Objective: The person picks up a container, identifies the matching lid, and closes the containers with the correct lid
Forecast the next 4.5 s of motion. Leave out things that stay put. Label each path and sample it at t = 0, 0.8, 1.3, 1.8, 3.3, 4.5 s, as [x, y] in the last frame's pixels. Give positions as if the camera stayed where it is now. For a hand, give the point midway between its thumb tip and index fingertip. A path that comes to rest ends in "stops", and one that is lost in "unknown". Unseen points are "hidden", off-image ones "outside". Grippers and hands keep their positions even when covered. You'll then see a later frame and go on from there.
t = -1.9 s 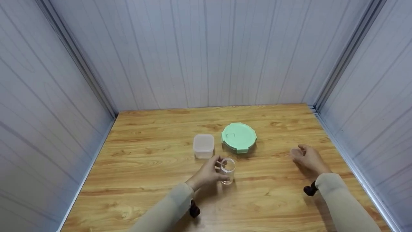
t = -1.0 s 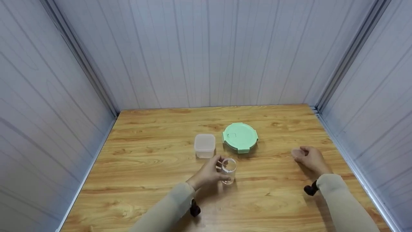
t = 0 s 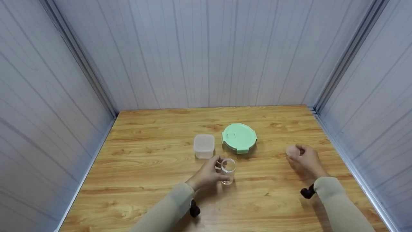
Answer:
small round translucent lid: [292, 151] [286, 148] [281, 147] [276, 146] [257, 149] [238, 154]
left hand: [226, 169] [226, 170] [226, 169] [226, 173] [224, 178] [224, 177]
right hand: [291, 149] [284, 146] [279, 145] [273, 145] [254, 148] [235, 153]

